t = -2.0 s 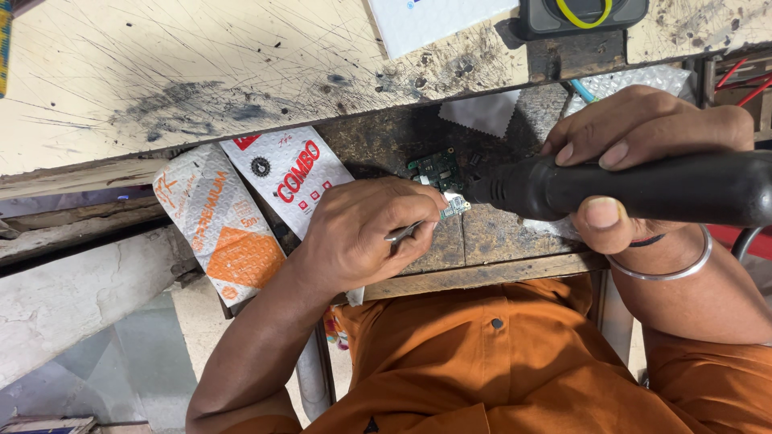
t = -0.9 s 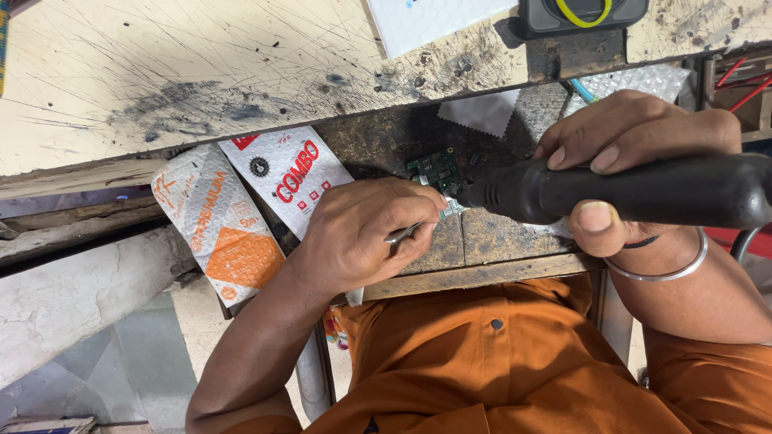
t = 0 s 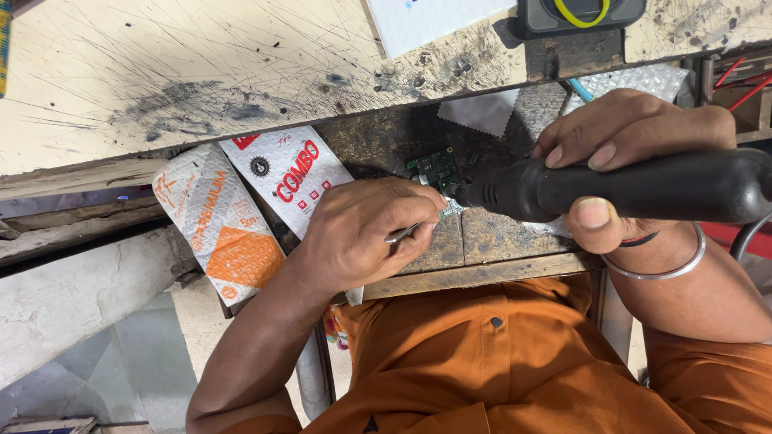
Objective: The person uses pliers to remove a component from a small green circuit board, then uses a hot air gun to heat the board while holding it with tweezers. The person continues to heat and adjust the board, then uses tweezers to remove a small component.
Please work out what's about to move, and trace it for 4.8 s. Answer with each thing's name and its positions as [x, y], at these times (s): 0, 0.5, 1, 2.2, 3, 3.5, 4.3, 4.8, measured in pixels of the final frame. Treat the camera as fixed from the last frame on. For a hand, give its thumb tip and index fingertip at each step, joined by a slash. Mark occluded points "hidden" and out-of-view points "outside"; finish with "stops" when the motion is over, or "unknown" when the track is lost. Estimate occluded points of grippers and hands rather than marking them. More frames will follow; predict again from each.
right hand: [575, 199]/[625, 144] [580, 204]/[627, 143] [583, 204]/[634, 142] [578, 201]/[630, 143] [577, 203]/[629, 144] [579, 201]/[632, 143] [578, 201]/[629, 137] [582, 192]/[637, 134]

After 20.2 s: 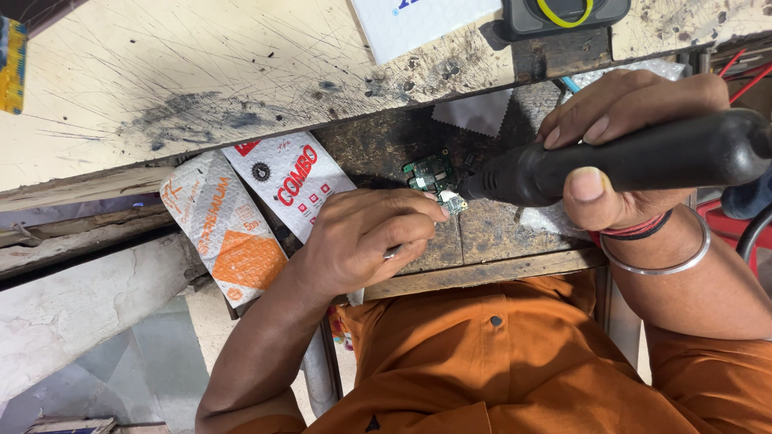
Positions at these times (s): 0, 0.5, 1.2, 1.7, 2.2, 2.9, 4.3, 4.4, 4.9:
right hand: [568, 179]/[617, 112] [569, 180]/[619, 114] [564, 185]/[611, 117] [562, 190]/[607, 124] [559, 184]/[604, 122] [562, 185]/[604, 124] [572, 175]/[623, 110] [570, 175]/[622, 110] [564, 180]/[613, 114]

